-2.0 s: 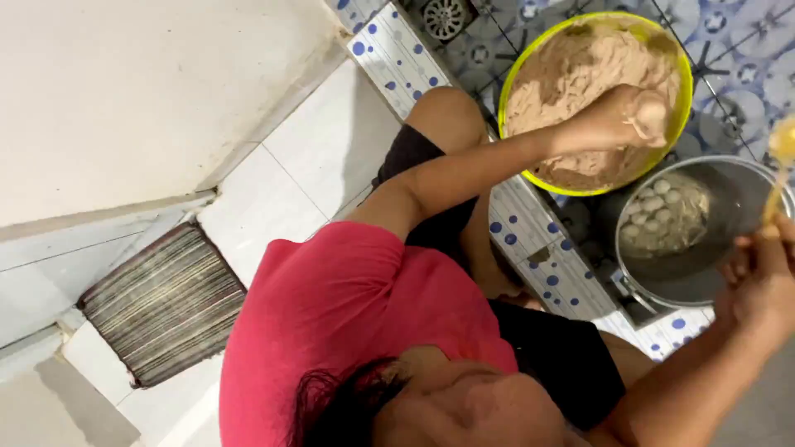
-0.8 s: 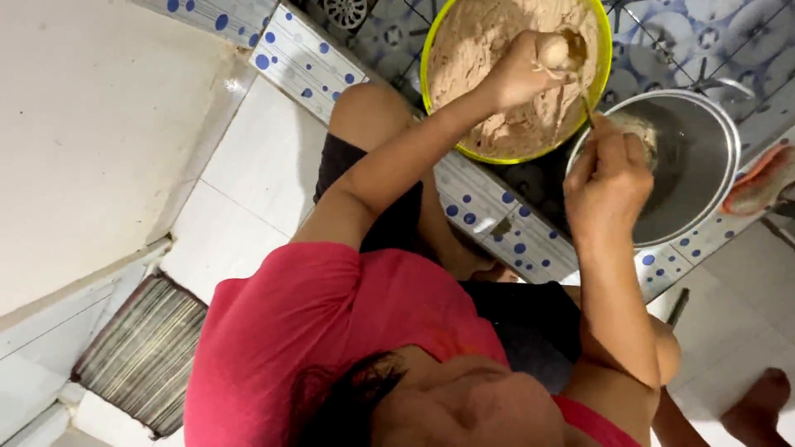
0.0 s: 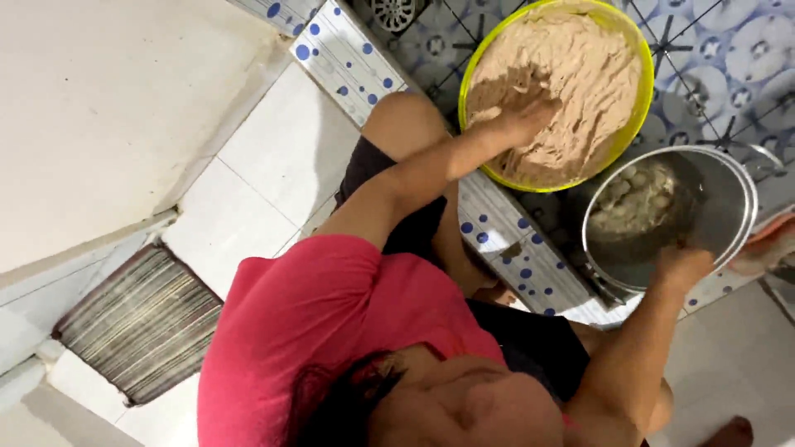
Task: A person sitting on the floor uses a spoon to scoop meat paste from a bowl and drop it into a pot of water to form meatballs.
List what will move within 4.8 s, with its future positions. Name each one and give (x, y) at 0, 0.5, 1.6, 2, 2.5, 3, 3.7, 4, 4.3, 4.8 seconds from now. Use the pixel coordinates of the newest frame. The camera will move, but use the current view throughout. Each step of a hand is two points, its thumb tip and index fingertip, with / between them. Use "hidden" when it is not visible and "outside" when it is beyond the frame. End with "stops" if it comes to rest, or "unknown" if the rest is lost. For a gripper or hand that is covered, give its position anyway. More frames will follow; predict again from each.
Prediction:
gold spoon: hidden hidden (672, 221) (685, 224) (701, 226) (714, 229) (724, 231) (726, 235) (744, 257) (684, 254)
meat paste ball: hidden hidden (591, 125) (599, 139) (609, 154) (615, 169) stops
left hand: (521, 120)/(554, 112) (518, 127)/(533, 124) (616, 156)/(595, 145) (638, 149)/(623, 168) (631, 189)/(613, 167) (632, 201)/(645, 162) (637, 209)/(660, 166) unknown
right hand: (677, 240)/(682, 229) (677, 225)/(676, 223) (680, 249)/(678, 233) (696, 257)/(692, 239) (706, 264)/(704, 243) (717, 266)/(720, 248) (724, 271)/(725, 253) (724, 268)/(725, 253) (739, 279)/(739, 253) (680, 291)/(688, 275)

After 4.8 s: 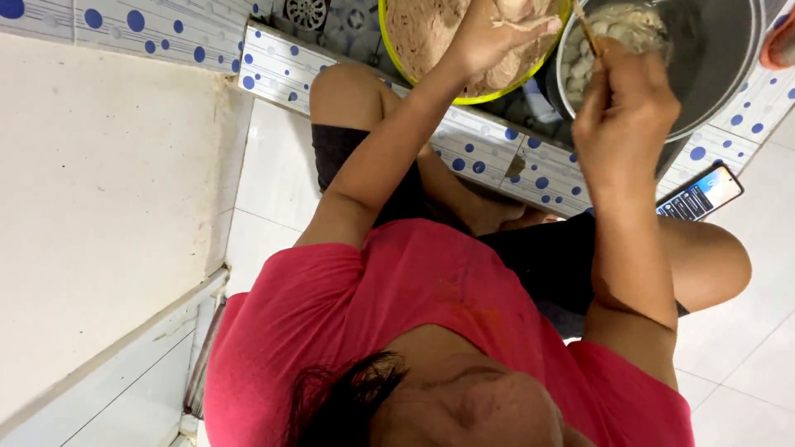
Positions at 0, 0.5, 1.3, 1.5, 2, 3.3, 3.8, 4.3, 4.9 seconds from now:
gold spoon: (583, 22) (546, 41) (644, 47) (621, 52) (553, 69) (503, 113) (509, 110) (546, 102) (561, 89)
meat paste ball: (514, 6) (516, 13) (624, 29) hidden hidden hidden hidden hidden hidden
left hand: (558, 27)/outside (527, 28)/(521, 8) (503, 30)/(495, 31) (505, 27)/(489, 31) (520, 15)/outside unknown
right hand: (606, 64)/(598, 40) (570, 76)/(558, 57) (657, 73)/(648, 61) (651, 77)/(642, 69) (578, 118)/(567, 99) (520, 141)/(513, 141) (524, 141)/(518, 142) (557, 139)/(552, 134) (570, 134)/(565, 127)

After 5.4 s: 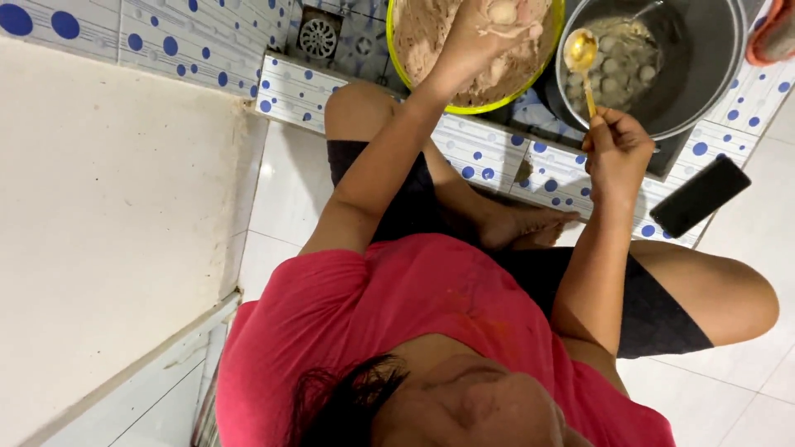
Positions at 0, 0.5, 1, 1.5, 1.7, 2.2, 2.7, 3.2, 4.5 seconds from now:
gold spoon: (585, 72) (595, 39) (560, 35) (530, 48) (531, 60) (626, 73) (584, 54) (526, 82) (609, 30)
meat paste ball: (502, 12) (503, 17) (503, 22) (512, 37) (511, 44) (613, 59) hidden hidden hidden
left hand: (535, 29)/outside (529, 28)/outside (537, 43)/outside (527, 57)/(523, 49) (512, 64)/(507, 45) (497, 50)/(485, 51) (496, 28)/(481, 18) (514, 29)/(518, 20) (531, 40)/outside
right hand: (597, 117)/(592, 109) (614, 87)/(608, 79) (587, 71)/(579, 51) (556, 86)/(547, 73) (555, 86)/(546, 84) (638, 88)/(634, 82) (605, 82)/(601, 75) (547, 101)/(538, 108) (613, 40)/(612, 43)

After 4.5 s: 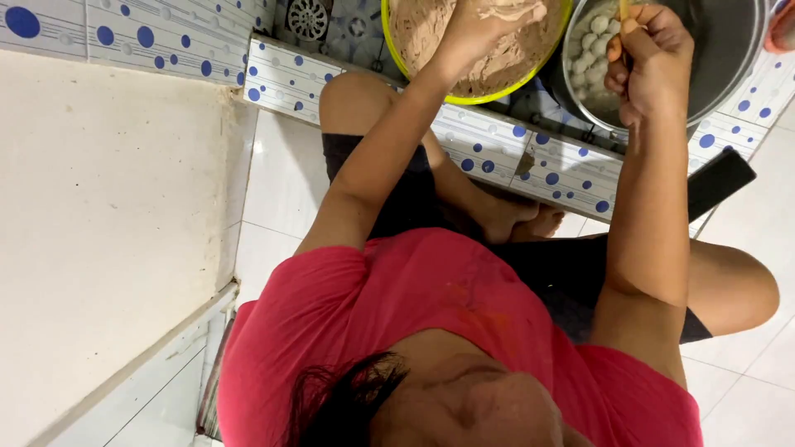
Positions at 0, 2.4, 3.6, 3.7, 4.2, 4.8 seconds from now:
gold spoon: (624, 9) (576, 11) (616, 23) (629, 34) (628, 31) hidden
meat paste ball: hidden hidden (601, 6) (615, 20) hidden hidden
left hand: (538, 18)/outside (545, 21)/outside (496, 33)/(491, 34) (486, 36)/(476, 40) (484, 37)/(458, 38) (481, 39)/(458, 39)
right hand: (628, 21)/(627, 24) (595, 39)/(590, 21) (631, 51)/(627, 48) (643, 62)/(635, 62) (643, 63)/(634, 57) (628, 72)/(622, 70)

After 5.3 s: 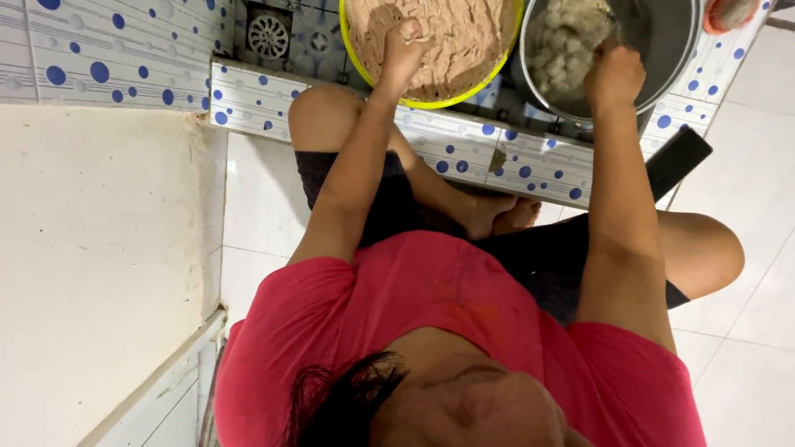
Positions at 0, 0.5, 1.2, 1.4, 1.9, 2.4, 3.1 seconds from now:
gold spoon: hidden (587, 50) (554, 13) (483, 56) (493, 62) (583, 21) (574, 19)
left hand: (435, 39)/(413, 41) (430, 32)/(407, 36) (438, 0)/outside (462, 4)/outside (482, 33)/(483, 38) (441, 7)/outside unknown
right hand: (609, 63)/(597, 58) (615, 73)/(603, 70) (575, 54)/(570, 41) (511, 72)/(507, 71) (512, 70)/(504, 76) (595, 31)/(587, 33) (587, 30)/(579, 34)

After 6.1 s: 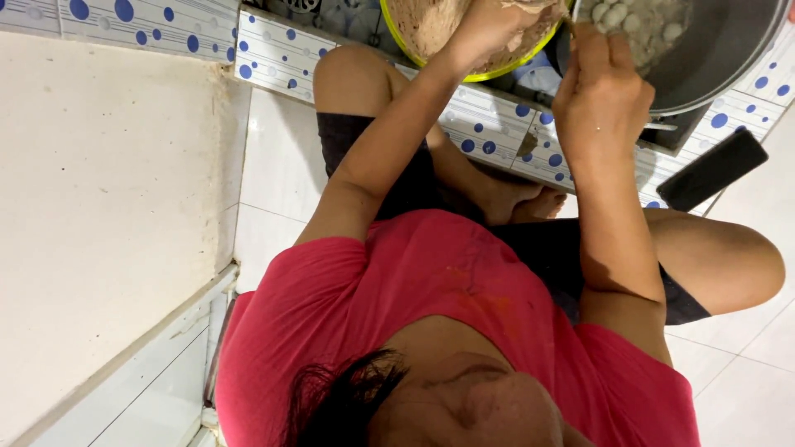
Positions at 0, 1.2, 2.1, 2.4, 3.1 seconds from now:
gold spoon: (568, 17) (624, 40) (536, 41) (512, 74) (555, 53)
left hand: (529, 24)/(510, 17) (479, 23)/(468, 22) (488, 11)/outside (494, 25)/(513, 1) (493, 20)/outside
right hand: (580, 48)/(577, 26) (646, 62)/(632, 58) (568, 72)/(557, 60) (529, 82)/(518, 82) (582, 85)/(575, 73)

